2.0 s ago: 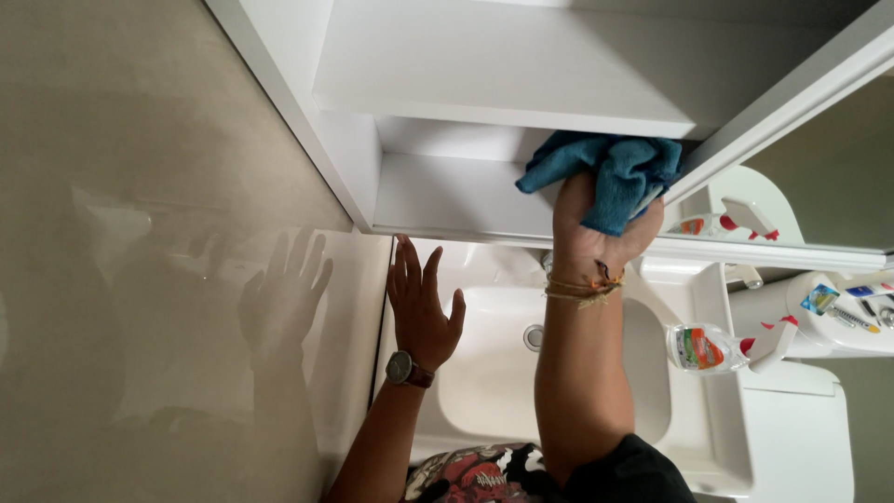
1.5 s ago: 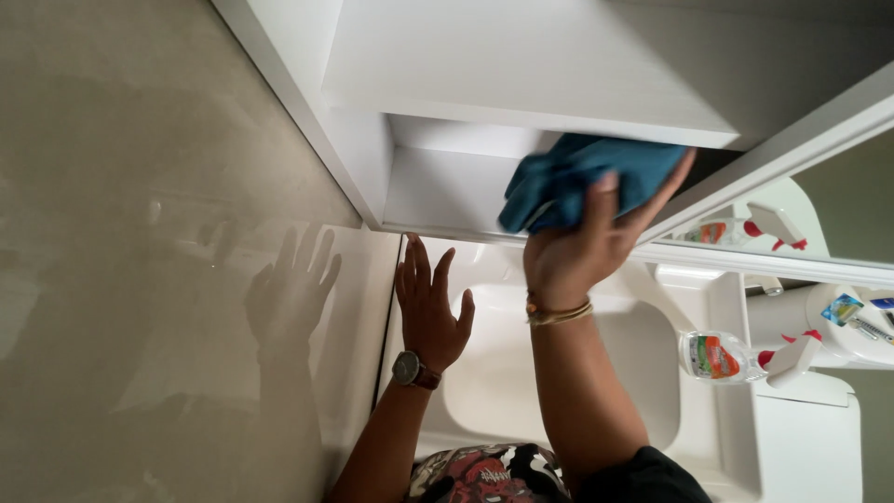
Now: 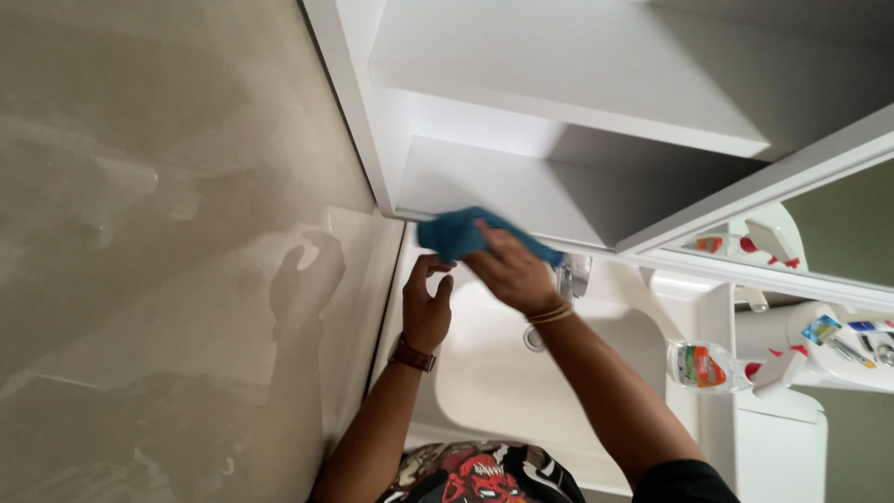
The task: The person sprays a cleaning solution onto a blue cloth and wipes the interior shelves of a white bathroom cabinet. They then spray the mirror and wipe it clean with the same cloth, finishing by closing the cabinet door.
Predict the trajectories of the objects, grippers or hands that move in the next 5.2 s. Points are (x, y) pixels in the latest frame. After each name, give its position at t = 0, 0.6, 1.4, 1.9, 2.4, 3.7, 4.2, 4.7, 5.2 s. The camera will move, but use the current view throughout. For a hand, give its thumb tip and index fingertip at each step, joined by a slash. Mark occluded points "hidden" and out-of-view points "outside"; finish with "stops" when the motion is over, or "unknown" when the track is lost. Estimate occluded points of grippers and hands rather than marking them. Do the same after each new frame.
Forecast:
blue cloth: (472, 235) (509, 244) outside (424, 124) (460, 211) (578, 320) (565, 269) (548, 253) (554, 255)
clear spray bottle with red and white trigger: (722, 367) (722, 367) (722, 367) (722, 367) (722, 367) (744, 380) outside outside outside
left hand: (446, 277)/(450, 264) (461, 285)/(466, 274) (475, 285)/(479, 279) (489, 295)/(491, 291) (495, 303)/(499, 295) (577, 334)/(586, 307) (562, 287)/(576, 251) (546, 273)/(547, 226) (552, 276)/(553, 227)
right hand: (471, 258)/(469, 248) (508, 270)/(506, 266) outside unknown

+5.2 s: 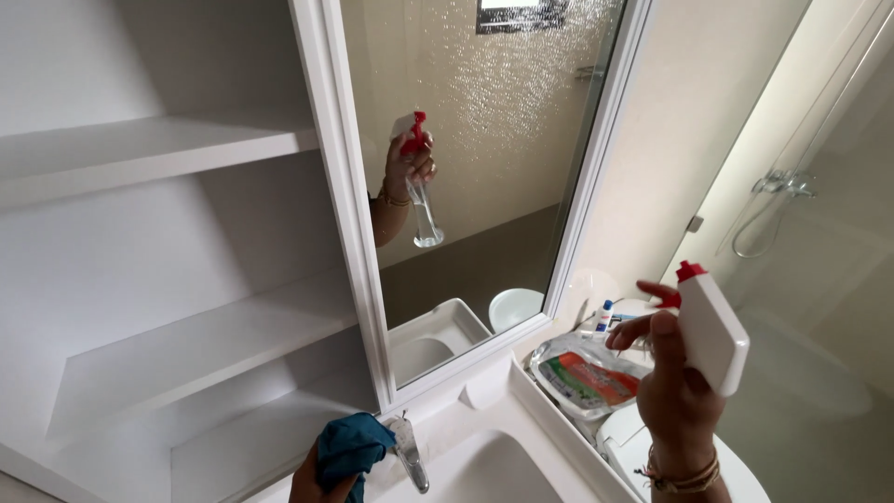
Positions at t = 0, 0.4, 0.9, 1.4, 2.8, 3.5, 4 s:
blue cloth: (353, 447) (350, 455) (352, 453) (353, 453) outside outside outside
clear spray bottle with red and white trigger: (631, 366) (599, 414) (550, 456) (528, 482) (541, 489) (539, 477) (536, 495)
left hand: (360, 465)/(341, 427) (358, 468)/(340, 433) (358, 467)/(348, 434) (358, 469)/(348, 432) outside outside outside
right hand: (669, 309)/(681, 271) (616, 372)/(618, 342) (558, 427)/(554, 449) (528, 454)/(527, 482) (575, 440)/(542, 436) (570, 442)/(534, 416) (560, 468)/(546, 423)

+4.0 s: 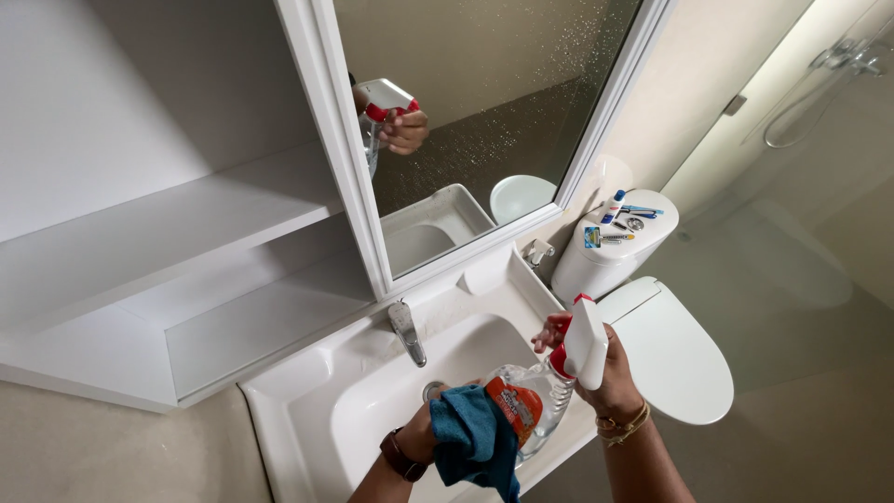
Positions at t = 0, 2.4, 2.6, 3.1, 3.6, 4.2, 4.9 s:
blue cloth: (472, 440) (466, 376) (459, 377) (463, 383) (464, 381) (475, 335) outside
clear spray bottle with red and white trigger: (542, 390) (629, 205) (602, 274) (583, 342) (582, 342) (609, 357) (609, 357)
left hand: (488, 414)/(496, 406) (463, 386)/(463, 358) (461, 382)/(457, 355) (464, 385)/(465, 364) (467, 386)/(467, 366) (455, 358)/(436, 310) (391, 285)/(369, 256)
right hand: (565, 361)/(554, 318) (648, 143)/(660, 86) (599, 242)/(604, 223) (578, 320)/(579, 321) (559, 359)/(607, 336) (486, 342)/(487, 327) outside

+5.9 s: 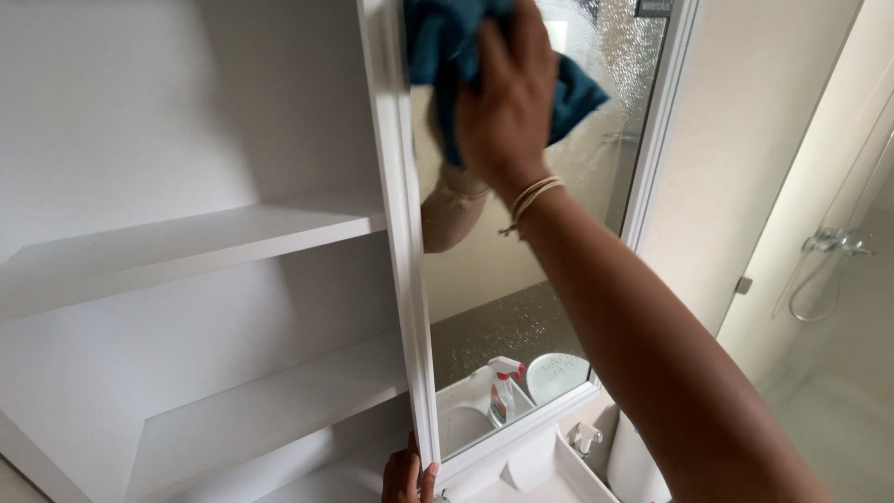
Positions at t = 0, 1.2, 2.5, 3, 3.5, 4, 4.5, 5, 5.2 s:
blue cloth: (489, 67) (663, 60) (443, 96) (453, 111) (511, 124) (593, 206) (474, 321) (624, 194) (589, 295)
right hand: (468, 75)/(478, 28) (660, 66)/(670, 22) (404, 88)/(417, 36) (421, 108)/(430, 59) (500, 134)/(534, 87) (589, 227)/(619, 189) (455, 341)/(472, 288) (619, 203)/(646, 173) (585, 301)/(610, 286)

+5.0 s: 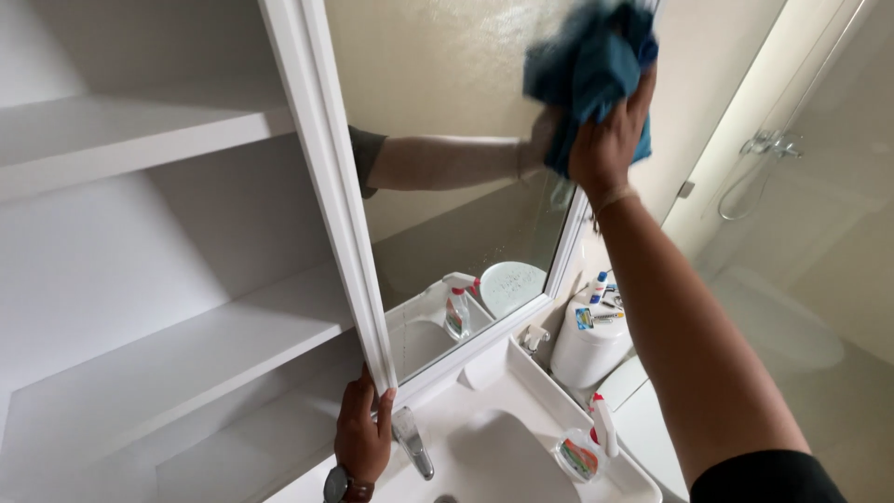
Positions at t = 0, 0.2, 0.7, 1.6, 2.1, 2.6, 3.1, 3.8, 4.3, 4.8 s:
blue cloth: (603, 87) (554, 206) (572, 177) (446, 306) (483, 328) (437, 363) (556, 248) (602, 120) (543, 271) (507, 197)
left hand: (390, 395)/(369, 365) (388, 396)/(367, 364) (391, 396)/(369, 365) (390, 397)/(369, 366) (376, 400)/(371, 371) stops
right hand: (596, 98)/(631, 58) (551, 213)/(576, 195) (560, 206)/(582, 180) (414, 335)/(436, 296) (478, 346)/(499, 316) (430, 383)/(447, 338) (538, 306)/(547, 285) (584, 142)/(615, 111) (535, 282)/(545, 262) (482, 230)/(519, 172)

